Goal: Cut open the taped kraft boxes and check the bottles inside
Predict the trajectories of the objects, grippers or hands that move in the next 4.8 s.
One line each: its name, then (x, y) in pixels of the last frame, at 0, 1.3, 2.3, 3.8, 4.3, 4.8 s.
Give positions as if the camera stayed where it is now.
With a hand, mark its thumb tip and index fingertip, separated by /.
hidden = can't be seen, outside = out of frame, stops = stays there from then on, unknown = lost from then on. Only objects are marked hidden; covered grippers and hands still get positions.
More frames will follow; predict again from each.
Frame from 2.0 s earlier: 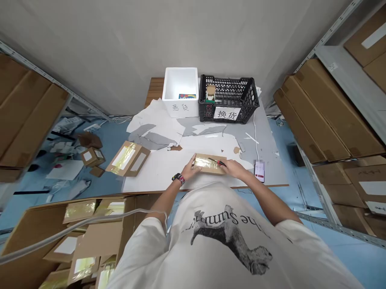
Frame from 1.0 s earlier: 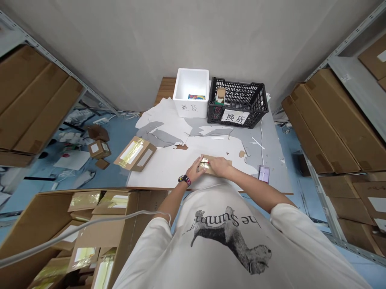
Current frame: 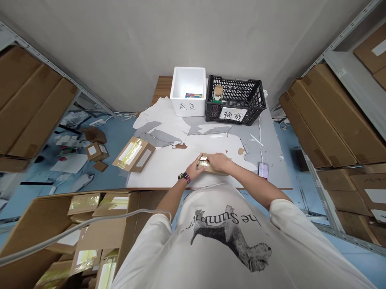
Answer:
red and black utility knife: (207, 161) (207, 161) (232, 165) (241, 170) (239, 172) (239, 168)
left hand: (205, 168)/(201, 153) (205, 168)/(200, 153) (204, 167)/(200, 153) (204, 167)/(199, 155) (204, 167)/(203, 153) (211, 162)/(214, 155)
right hand: (210, 163)/(211, 163) (210, 164)/(210, 164) (239, 168)/(235, 167) (248, 173)/(242, 170) (240, 174)/(238, 170) (238, 170)/(237, 167)

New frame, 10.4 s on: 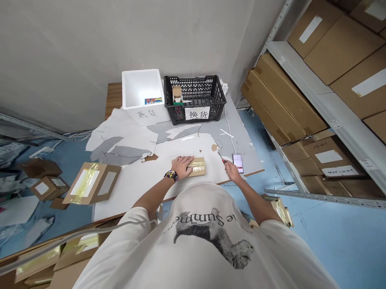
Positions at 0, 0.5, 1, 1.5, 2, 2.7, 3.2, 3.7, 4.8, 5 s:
red and black utility knife: (224, 161) (207, 156) (206, 156) (217, 167) (214, 165) (221, 170) (185, 163) (159, 173) (162, 176) (165, 173)
left hand: (192, 167)/(195, 158) (198, 176)/(200, 168) (199, 177)/(199, 167) (198, 177)/(200, 168) (198, 177)/(201, 167) (199, 176)/(201, 164) (192, 169)/(191, 161) (159, 174)/(162, 174) (162, 177)/(165, 177) (163, 176)/(165, 178)
right hand: (226, 163)/(223, 161) (202, 163)/(204, 157) (205, 160)/(204, 158) (215, 170)/(215, 170) (213, 169)/(213, 169) (215, 170)/(218, 171) (187, 165)/(185, 161) (182, 177)/(180, 169) (183, 172)/(182, 168) (182, 172)/(182, 168)

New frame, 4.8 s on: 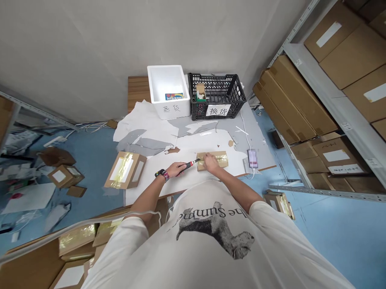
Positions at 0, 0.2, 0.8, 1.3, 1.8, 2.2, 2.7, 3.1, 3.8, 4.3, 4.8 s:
red and black utility knife: (188, 165) (191, 163) (188, 166) (180, 173) (181, 169) (189, 167) (189, 167) (188, 167) (190, 164) (189, 163) (189, 161)
left hand: (189, 166)/(189, 167) (191, 165)/(189, 167) (190, 165)/(188, 169) (180, 167)/(180, 175) (182, 172)/(182, 166) (188, 172)/(189, 165) (189, 170)/(190, 163) (187, 170)/(188, 164) (188, 169)/(189, 162) (187, 167)/(189, 161) (186, 164)/(189, 158)
right hand: (205, 163)/(204, 159) (205, 163)/(204, 159) (206, 163)/(204, 161) (207, 161)/(206, 160) (207, 160)/(202, 153) (208, 160)/(203, 153) (207, 158)/(202, 154) stops

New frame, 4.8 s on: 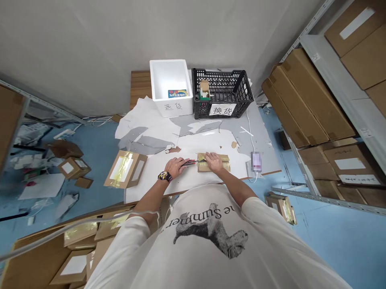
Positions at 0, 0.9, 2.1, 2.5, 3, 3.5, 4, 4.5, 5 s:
small taped kraft box: (213, 162) (213, 163) (213, 164) (213, 163) (212, 163) (212, 163) (212, 158) (213, 163) (211, 153)
red and black utility knife: (189, 162) (188, 162) (184, 160) (171, 165) (167, 167) stops
left hand: (186, 166)/(189, 159) (186, 165)/(190, 159) (183, 162)/(186, 156) (171, 169)/(172, 163) (190, 161)/(189, 157) (199, 161)/(199, 162) (199, 163)/(199, 157) (204, 161)/(201, 162) unknown
right hand: (207, 158)/(204, 156) (204, 161)/(201, 155) (206, 160)/(201, 156) (203, 165)/(201, 158) (228, 158)/(228, 158) (226, 161)/(224, 158) (227, 156)/(226, 152) (228, 161)/(225, 158) (224, 161)/(225, 152)

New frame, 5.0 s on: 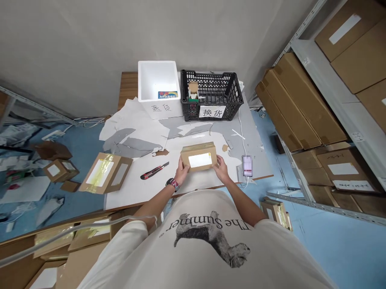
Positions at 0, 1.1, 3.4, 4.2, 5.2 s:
red and black utility knife: (154, 171) (150, 169) (206, 156) (199, 162) (202, 163)
right hand: (212, 166)/(215, 156) (223, 164)/(222, 158) (210, 159)/(206, 155) (203, 164)/(197, 160) (209, 164)/(203, 162)

